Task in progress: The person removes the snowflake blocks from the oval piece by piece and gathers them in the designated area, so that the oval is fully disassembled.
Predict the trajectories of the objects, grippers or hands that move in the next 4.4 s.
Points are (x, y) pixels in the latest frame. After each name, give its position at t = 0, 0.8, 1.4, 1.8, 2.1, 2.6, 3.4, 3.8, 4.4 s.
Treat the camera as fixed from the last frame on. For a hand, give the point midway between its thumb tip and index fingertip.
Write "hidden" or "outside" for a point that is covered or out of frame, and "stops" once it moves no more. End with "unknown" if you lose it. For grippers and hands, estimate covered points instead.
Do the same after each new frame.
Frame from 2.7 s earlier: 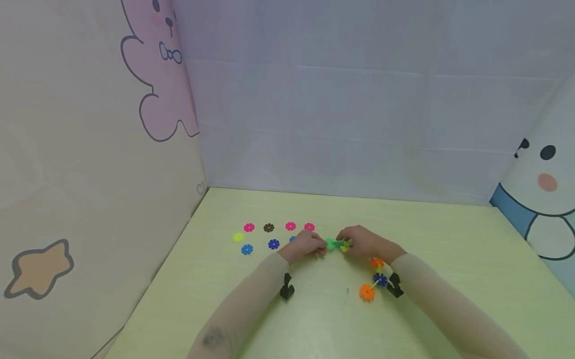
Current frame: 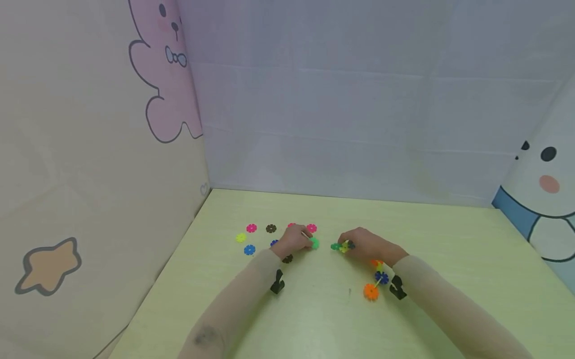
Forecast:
dark green snowflake block: (335, 246) (335, 246) (334, 245) (333, 245) (332, 245) (332, 245) (331, 244) (329, 243) (311, 241)
left hand: (311, 243) (312, 241) (320, 245) (329, 249) (328, 248) (328, 249) (331, 247) (329, 244) (313, 241)

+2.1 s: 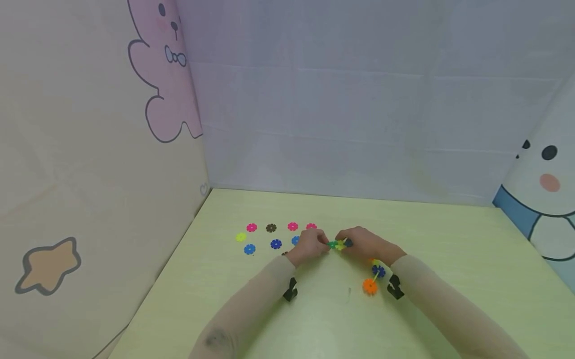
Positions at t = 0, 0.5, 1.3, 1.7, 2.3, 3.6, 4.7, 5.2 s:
dark green snowflake block: (332, 244) (332, 244) (331, 243) (329, 242) (311, 240) (306, 255) hidden hidden
left hand: (328, 248) (328, 248) (331, 246) (329, 244) (313, 241) (304, 252) (331, 250) (327, 247)

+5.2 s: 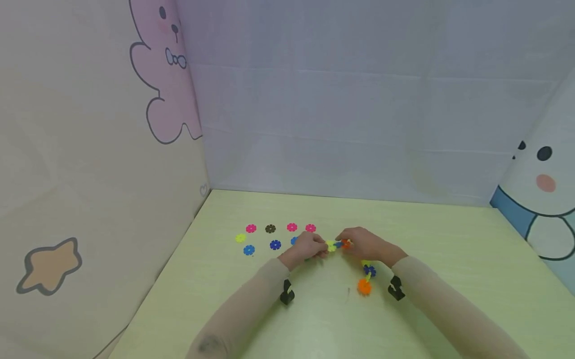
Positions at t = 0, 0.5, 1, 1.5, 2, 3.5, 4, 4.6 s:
yellow snowflake block: (331, 245) (329, 245) (329, 246) (327, 246) (315, 238) (331, 233) stops
left hand: (327, 248) (326, 246) (330, 245) (327, 245) (318, 239) (328, 232) (327, 230) (327, 241)

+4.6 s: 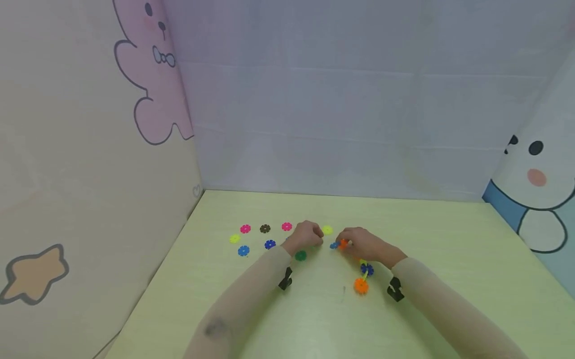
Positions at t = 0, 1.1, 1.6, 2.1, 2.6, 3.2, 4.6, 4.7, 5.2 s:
blue snowflake block: (334, 245) (332, 247) (332, 245) (332, 245) (326, 245) (316, 253) (319, 260) stops
left hand: (322, 240) (328, 251) (332, 248) (330, 248) (326, 248) (318, 252) (324, 252) (327, 251) (331, 251)

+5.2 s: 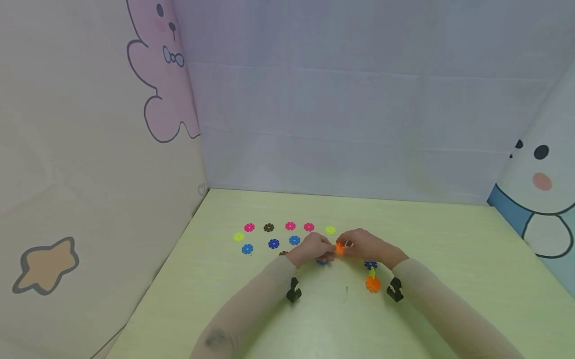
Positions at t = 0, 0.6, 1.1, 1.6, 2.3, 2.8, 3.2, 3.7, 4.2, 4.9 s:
orange snowflake block: (339, 248) (338, 248) (336, 249) (335, 251) (334, 252) (322, 236) (322, 236) (330, 244) stops
left hand: (334, 251) (334, 250) (332, 250) (336, 249) (332, 248) (321, 235) (320, 235) (326, 244) stops

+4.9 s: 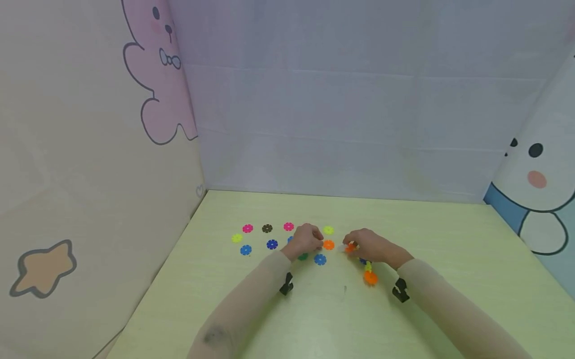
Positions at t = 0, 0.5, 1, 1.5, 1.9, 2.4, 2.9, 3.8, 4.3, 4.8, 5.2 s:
white snowflake block: (341, 247) (340, 246) (337, 247) (337, 247) (337, 246) (336, 244) (330, 243) (333, 263) (336, 263) stops
left hand: (322, 243) (333, 249) (333, 250) (332, 251) (336, 248) (336, 247) (330, 245) (334, 259) (337, 261) (335, 256) (337, 248)

